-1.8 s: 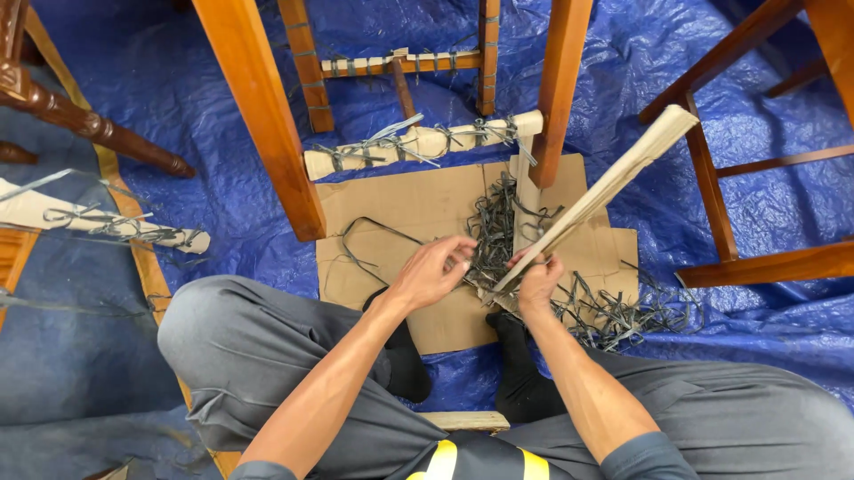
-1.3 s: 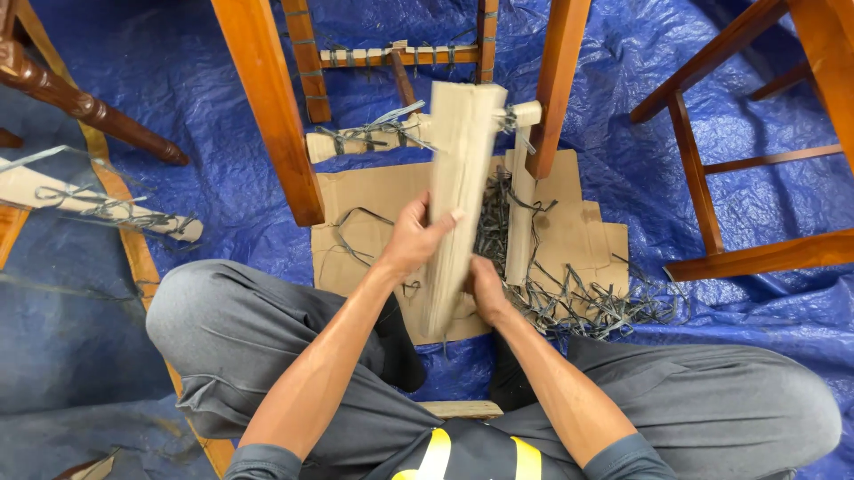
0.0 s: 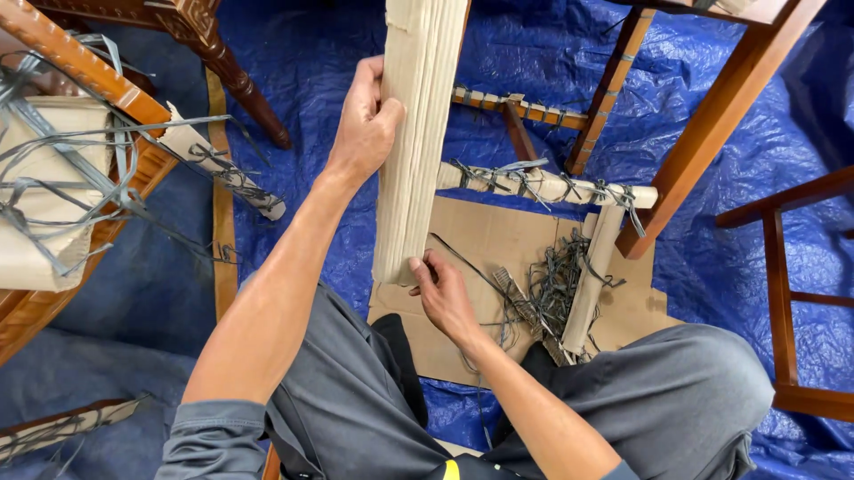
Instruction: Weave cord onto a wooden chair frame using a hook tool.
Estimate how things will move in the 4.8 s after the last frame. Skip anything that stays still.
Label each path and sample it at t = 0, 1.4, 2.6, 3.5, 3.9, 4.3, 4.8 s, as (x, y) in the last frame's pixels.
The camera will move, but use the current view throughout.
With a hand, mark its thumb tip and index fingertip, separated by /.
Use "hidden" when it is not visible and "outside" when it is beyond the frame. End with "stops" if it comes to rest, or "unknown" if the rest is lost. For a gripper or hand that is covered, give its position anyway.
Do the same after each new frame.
long corrugated cardboard strip: (416, 120) (420, 136) (425, 146) (424, 140) (417, 139) (426, 116) (428, 107)
short grey plastic cord: hidden hidden (563, 291) (653, 216) (575, 168) (517, 168) (455, 184)
left hand: (398, 104)/(404, 72) (407, 116)/(397, 69) (433, 140)/(412, 86) (435, 139)/(410, 86) (421, 145)/(394, 101) (429, 150)/(400, 88) (440, 146)/(398, 66)
right hand: (413, 260)/(410, 270) (421, 221)/(431, 230) (565, 289)/(571, 283) (657, 212)/(656, 214) (580, 164)/(589, 158) (516, 145)/(512, 138) (418, 119)/(432, 106)

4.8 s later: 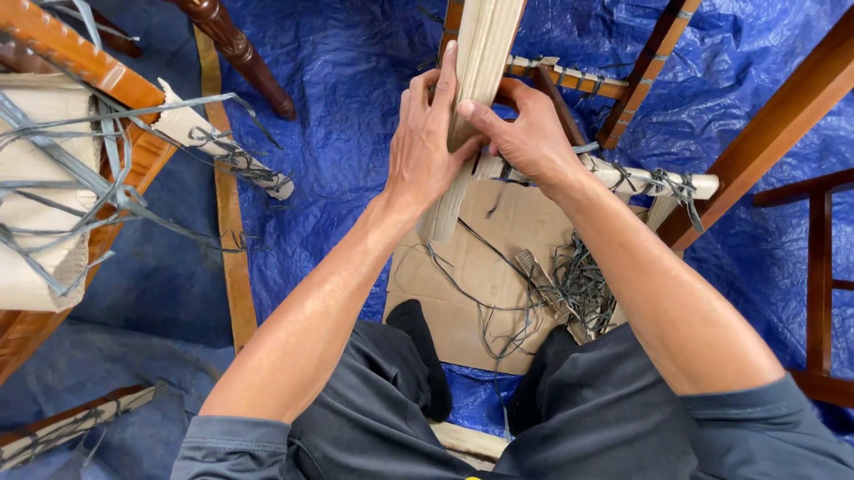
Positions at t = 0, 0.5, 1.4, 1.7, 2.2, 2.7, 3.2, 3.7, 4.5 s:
long corrugated cardboard strip: (474, 91) (470, 89) (464, 91) (460, 87) (459, 88) (456, 90) (460, 85) (468, 87) (459, 90)
short grey plastic cord: (502, 180) (509, 175) (507, 177) (504, 177) (483, 118) (475, 127) (480, 136) (468, 154) (434, 131)
left hand: (483, 135)/(442, 42) (470, 137)/(445, 34) (430, 95)/(441, 108) (435, 93)/(448, 108) (382, 98)/(382, 108) (361, 97)/(380, 98) (425, 78)/(419, 93) (467, 83)/(428, 80) (446, 95)/(430, 96)
right hand: (464, 106)/(473, 87) (447, 121)/(454, 108) (450, 112)/(458, 110) (447, 118)/(460, 106) (454, 134)/(506, 112) (456, 136)/(491, 120) (455, 134)/(487, 121) (474, 150)/(476, 145) (447, 140)/(447, 129)

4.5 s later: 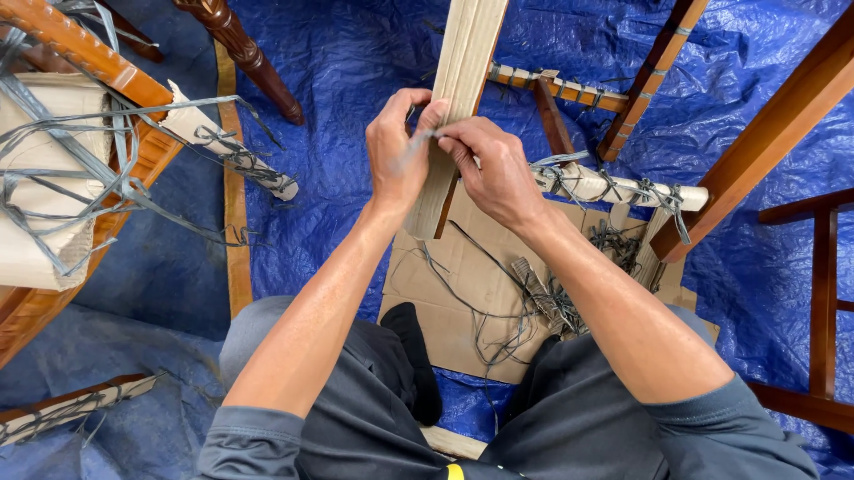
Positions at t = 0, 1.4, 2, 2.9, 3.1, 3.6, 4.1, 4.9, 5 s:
short grey plastic cord: (432, 135) (458, 144) (467, 154) (444, 134) (439, 137) (434, 147) (432, 163) (440, 159) (442, 159)
left hand: (444, 101)/(430, 101) (469, 106)/(441, 84) (445, 120)/(429, 94) (399, 137)/(400, 143) (422, 151)/(415, 157) (432, 157)/(426, 155) (419, 114)/(423, 119) (434, 136)/(443, 158) (436, 135)/(445, 151)
right hand: (443, 144)/(445, 134) (469, 160)/(466, 158) (469, 166)/(473, 164) (447, 152)/(449, 152) (447, 153)/(448, 152) (441, 151)/(442, 143) (447, 161)/(433, 148) (444, 156)/(443, 144) (442, 153)/(443, 143)

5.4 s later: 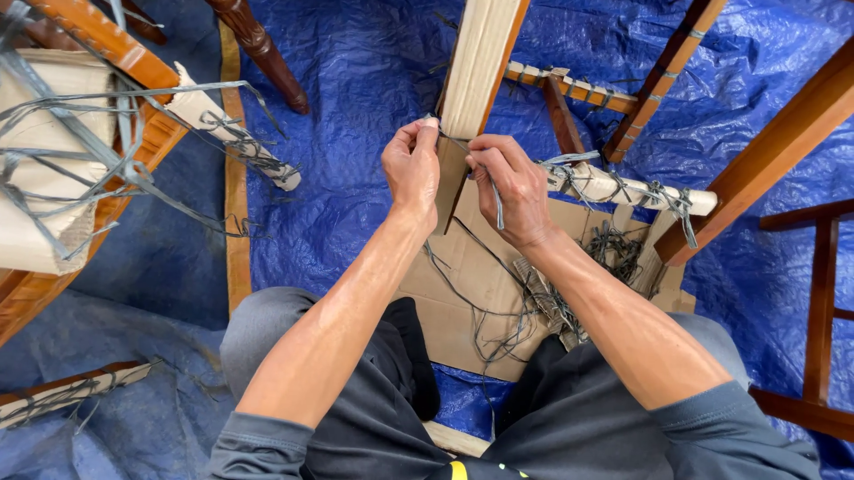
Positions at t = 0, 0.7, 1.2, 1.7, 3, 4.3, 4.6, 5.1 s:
left hand: (435, 122)/(440, 128) (446, 116)/(442, 106) (434, 107)/(439, 98) (425, 96)/(437, 105) (430, 83)/(440, 97) (411, 113)/(422, 121) (404, 104)/(413, 115) (410, 109)/(419, 119)
right hand: (471, 158)/(474, 157) (474, 166)/(477, 162) (461, 158)/(458, 152) (483, 154)/(479, 153) (477, 163)/(476, 157) (495, 128)/(494, 126) (485, 145)/(476, 153) (460, 154)/(456, 135)

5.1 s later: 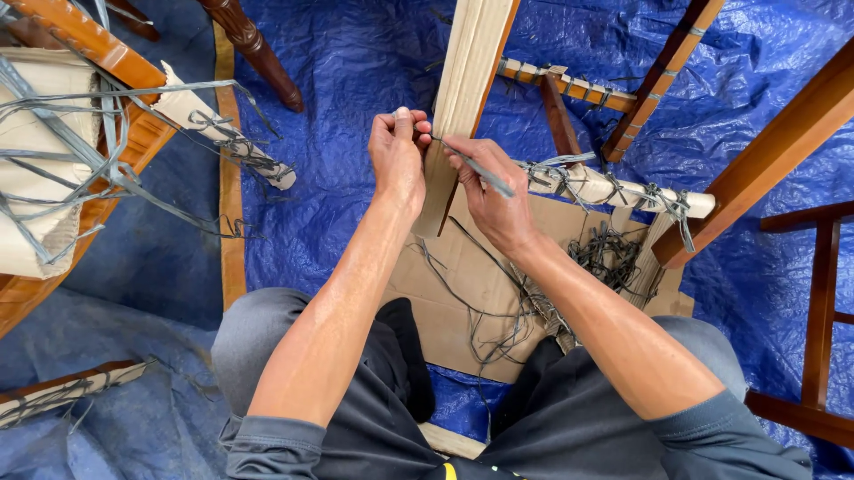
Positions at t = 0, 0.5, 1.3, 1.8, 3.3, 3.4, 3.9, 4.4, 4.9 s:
left hand: (401, 108)/(410, 119) (404, 113)/(411, 124) (414, 112)/(416, 106) (431, 148)/(433, 137) (429, 132)/(441, 119) (426, 130)/(438, 112) (434, 132)/(434, 121) (409, 120)/(402, 119) (393, 118)/(397, 94)
right hand: (452, 158)/(448, 138) (457, 148)/(441, 139) (445, 137)/(456, 144) (446, 150)/(441, 141) (441, 137)/(450, 128) (445, 137)/(452, 128) (444, 133)/(452, 125) (464, 152)/(478, 149) (518, 235)/(531, 236)

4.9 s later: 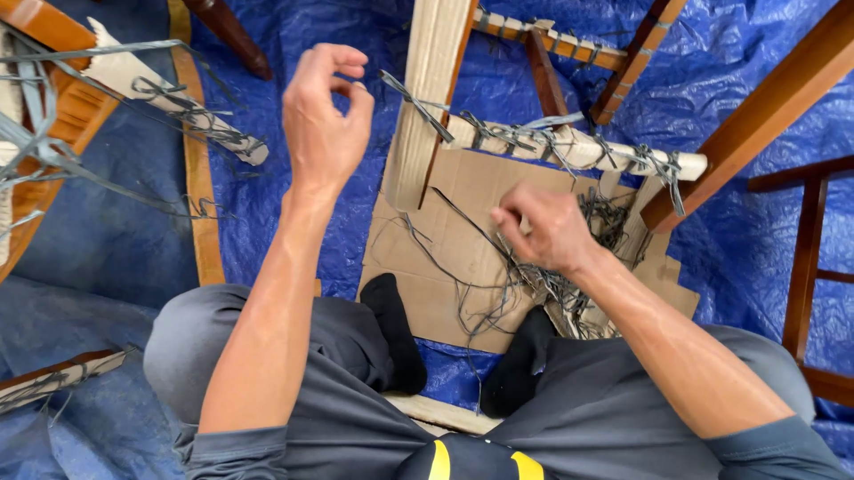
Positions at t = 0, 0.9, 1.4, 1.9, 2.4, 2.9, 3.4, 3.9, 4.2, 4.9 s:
grey plastic cord with frayed end: hidden (477, 294) (556, 256) (553, 274) (495, 124) (443, 82) (405, 51) (370, 69) (433, 72) (394, 39)
left hand: (356, 88)/(358, 62) (323, 54)/(329, 41) (507, 219)/(507, 202) (512, 254)/(498, 271) (441, 89)/(415, 109) (405, 27)/(427, 75) (354, 17)/(380, 33) (395, 68)/(396, 51) (429, 85)/(429, 58) (406, 46)/(389, 47)
right hand: (495, 210)/(509, 209) (499, 265)/(492, 261) (593, 224)/(584, 212) (595, 297)/(599, 283) (553, 133)/(543, 168) (472, 68)/(466, 72) (498, 80)/(490, 91) (457, 84)/(478, 92) (414, 68)/(444, 80) (405, 29)/(450, 87)

